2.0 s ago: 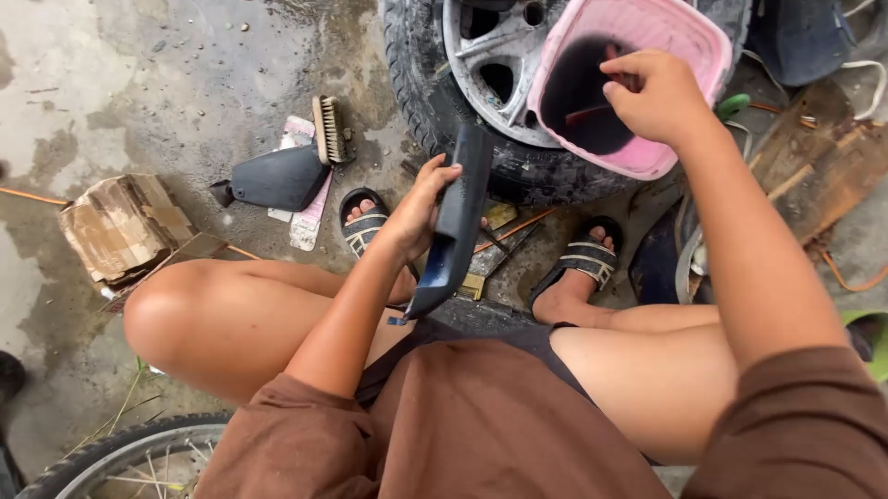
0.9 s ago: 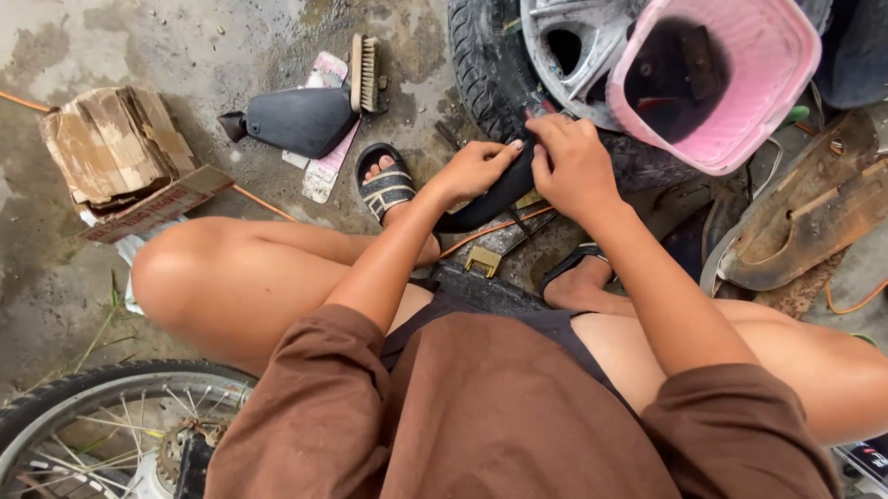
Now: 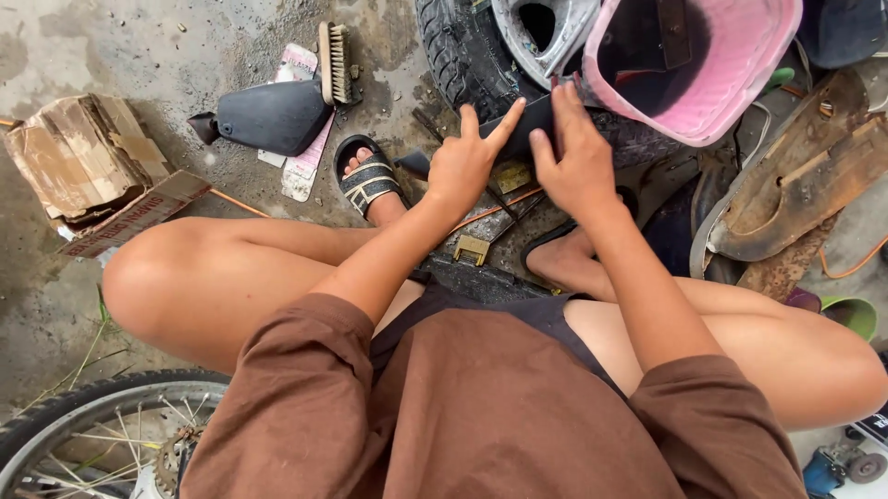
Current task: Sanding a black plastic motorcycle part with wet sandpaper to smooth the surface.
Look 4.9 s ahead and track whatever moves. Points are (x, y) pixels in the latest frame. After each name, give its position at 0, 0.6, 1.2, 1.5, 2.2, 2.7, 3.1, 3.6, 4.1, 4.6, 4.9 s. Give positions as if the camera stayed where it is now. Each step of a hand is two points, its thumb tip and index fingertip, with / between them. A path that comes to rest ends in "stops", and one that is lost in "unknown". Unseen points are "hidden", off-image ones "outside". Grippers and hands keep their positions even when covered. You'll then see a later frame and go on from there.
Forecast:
long black plastic motorcycle part: (486, 144) (497, 151) (499, 154) (501, 154) (498, 160) (498, 154) (497, 157) (497, 153) (496, 152) stops
folded dark red sandpaper: (558, 94) (558, 107) (562, 68) (566, 84) (567, 77) (572, 87) (546, 102) (555, 90) (570, 73) (566, 70) (563, 68)
left hand: (473, 149)/(519, 106) (470, 157)/(525, 112) (479, 157)/(522, 114) (476, 162)/(519, 116) (495, 193)/(507, 130) (486, 163)/(518, 118) (488, 162)/(515, 119) (491, 157)/(493, 113) (484, 161)/(521, 118) stops
right hand: (536, 137)/(553, 90) (506, 155)/(541, 100) (527, 110)/(555, 66) (519, 118)/(549, 72) (518, 116)/(555, 73) (513, 130)/(558, 81) (500, 151)/(528, 95) (506, 130)/(538, 79) (523, 117)/(565, 69) (524, 109)/(556, 67) (517, 107)/(556, 66)

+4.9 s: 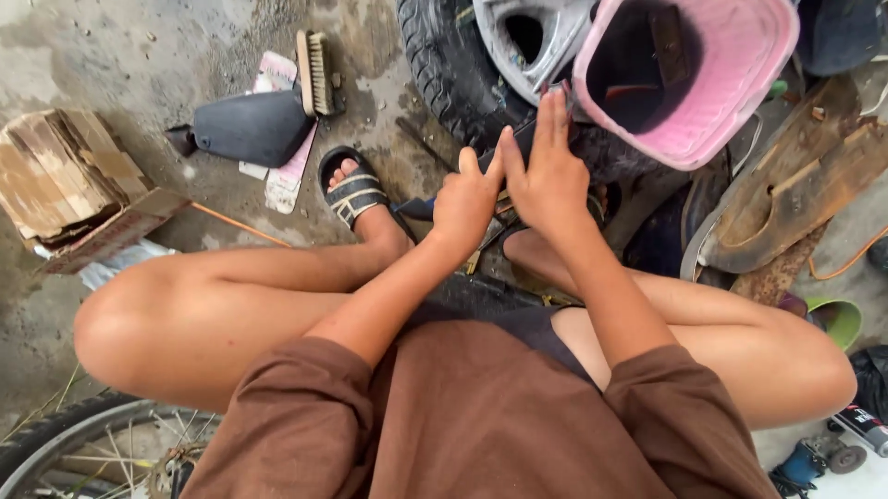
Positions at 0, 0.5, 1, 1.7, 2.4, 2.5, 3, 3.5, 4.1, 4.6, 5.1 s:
folded dark red sandpaper: (552, 96) (554, 100) (550, 97) (544, 127) (537, 135) (548, 124) (528, 138) (532, 137) (546, 116) (537, 126) (527, 139)
right hand: (505, 136)/(545, 91) (512, 140)/(548, 97) (513, 141)/(552, 94) (508, 164)/(537, 113) (490, 183)/(519, 127) (505, 160)/(537, 110) (496, 180)/(520, 132) (485, 193)/(520, 134) (508, 155)/(540, 105) (500, 167)/(523, 116) (483, 200)/(519, 136)

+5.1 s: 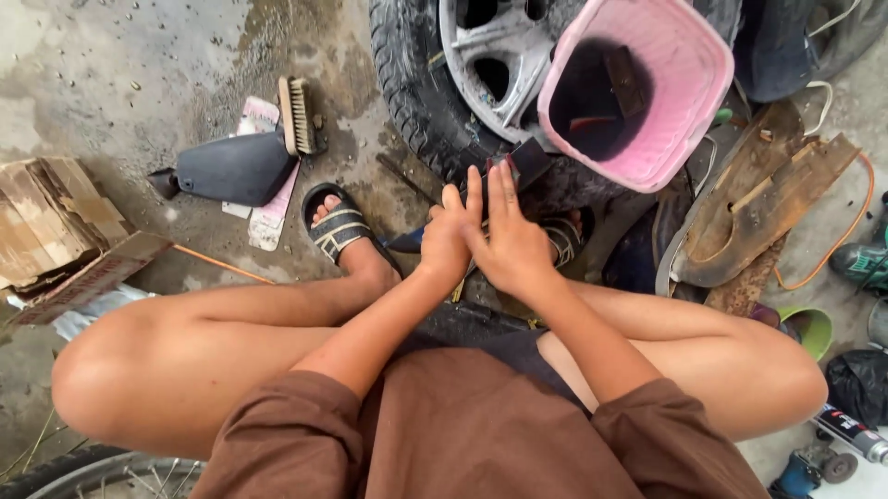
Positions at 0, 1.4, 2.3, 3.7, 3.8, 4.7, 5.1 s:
long black plastic motorcycle part: (470, 202) (473, 199) (478, 194) (433, 234) (433, 234) (433, 240) (430, 241)
folded dark red sandpaper: (499, 169) (489, 199) (589, 92) (492, 185) (478, 199) (477, 196) (493, 183)
left hand: (451, 215)/(475, 168) (457, 212)/(478, 168) (453, 211)/(471, 167) (438, 250)/(438, 201) (439, 252)/(437, 201) (436, 251)/(442, 205) (428, 247)/(444, 207)
right hand: (461, 228)/(491, 166) (476, 216)/(487, 170) (590, 117)/(588, 84) (492, 198)/(489, 176) (475, 220)/(475, 191) (474, 215)/(479, 185) (480, 201)/(490, 177)

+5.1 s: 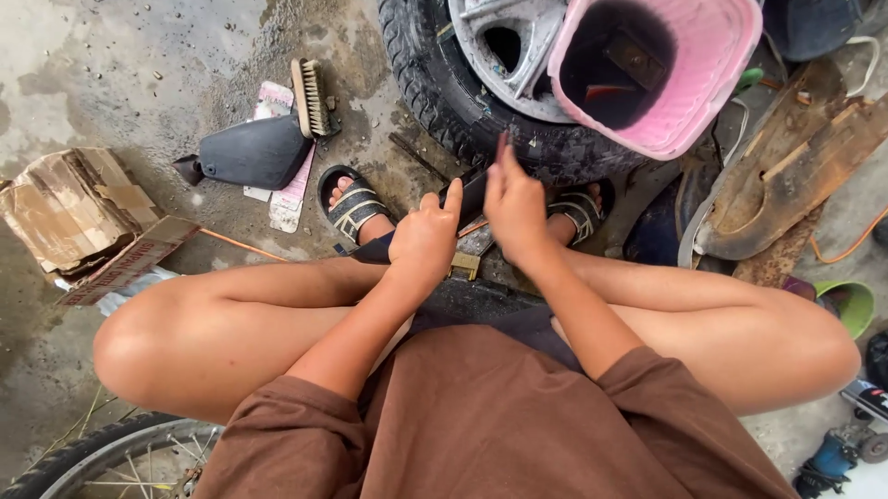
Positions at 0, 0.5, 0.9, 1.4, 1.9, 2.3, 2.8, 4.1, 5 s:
folded dark red sandpaper: (501, 154) (515, 149) (481, 186) (477, 185) (492, 170) (489, 173) (479, 176) (469, 191) (491, 169)
left hand: (438, 223)/(454, 182) (436, 221)/(457, 182) (440, 225)/(456, 179) (440, 225)/(455, 183) (449, 233)/(452, 179) (454, 236)/(451, 178) stops
right hand: (487, 173)/(498, 149) (499, 160)/(513, 140) (467, 208)/(484, 173) (467, 211)/(477, 178) (466, 227)/(474, 186) (489, 200)/(495, 165) (480, 207)/(485, 171) (471, 218)/(476, 181) (477, 198)/(484, 162)

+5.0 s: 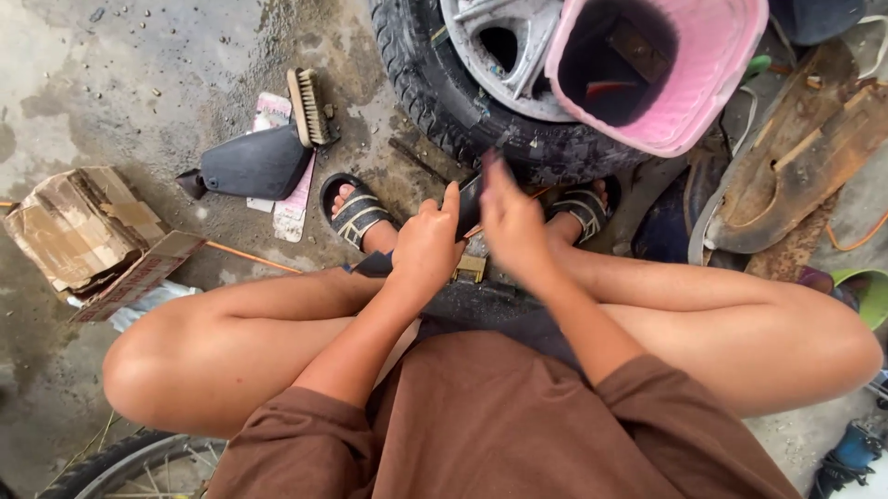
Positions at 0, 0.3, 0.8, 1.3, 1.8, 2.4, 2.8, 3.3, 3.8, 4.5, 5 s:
long black plastic motorcycle part: (441, 222) (440, 221) (437, 219) (438, 219) (445, 209) (463, 195) (437, 203) (443, 203) stops
folded dark red sandpaper: (488, 172) (494, 164) (469, 196) (483, 177) (519, 148) (586, 148) (506, 174) (492, 178) (481, 192) (509, 155) (514, 147)
left hand: (459, 240)/(451, 185) (457, 239)/(450, 183) (458, 234)/(450, 179) (457, 237)/(450, 180) (456, 238)/(445, 174) (476, 237)/(466, 153) (457, 234)/(443, 165) (461, 226)/(450, 162) (471, 224)/(452, 164) stops
right hand: (476, 202)/(482, 165) (471, 204)/(482, 167) (466, 221)/(475, 180) (501, 183)/(509, 151) (514, 172)/(517, 140) (590, 170)/(589, 126) (508, 207)/(504, 164) (493, 205)/(493, 165) (485, 222)/(486, 182) (508, 189)/(512, 153) (512, 177)/(516, 147)

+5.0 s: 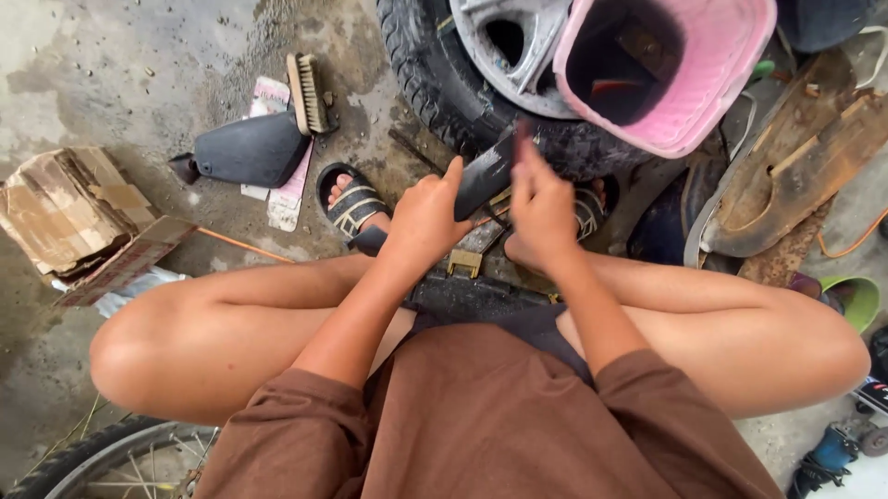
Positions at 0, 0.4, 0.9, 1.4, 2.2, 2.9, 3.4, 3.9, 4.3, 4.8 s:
long black plastic motorcycle part: (450, 195) (447, 193) (451, 177) (465, 182) (431, 190) (437, 194) (435, 190) (439, 190) (431, 189) (430, 186)
folded dark red sandpaper: (520, 143) (504, 150) (550, 141) (546, 193) (508, 162) (486, 161) (483, 166) (532, 134) (532, 147) (546, 145)
left hand: (471, 223)/(457, 159) (468, 220)/(455, 155) (461, 214)/(460, 135) (474, 221)/(478, 142) (438, 220)/(451, 157) (452, 219)/(451, 158) (453, 216)/(455, 155) (447, 222)/(450, 160) (438, 215)/(447, 159) (433, 218)/(442, 165)
right hand: (517, 173)/(522, 143) (505, 182)/(509, 145) (552, 163)/(544, 138) (557, 174)/(538, 171) (507, 190)/(509, 156) (487, 190)/(486, 158) (481, 195)/(489, 162) (534, 155)/(536, 131) (536, 169)/(535, 143) (553, 155)/(551, 138)

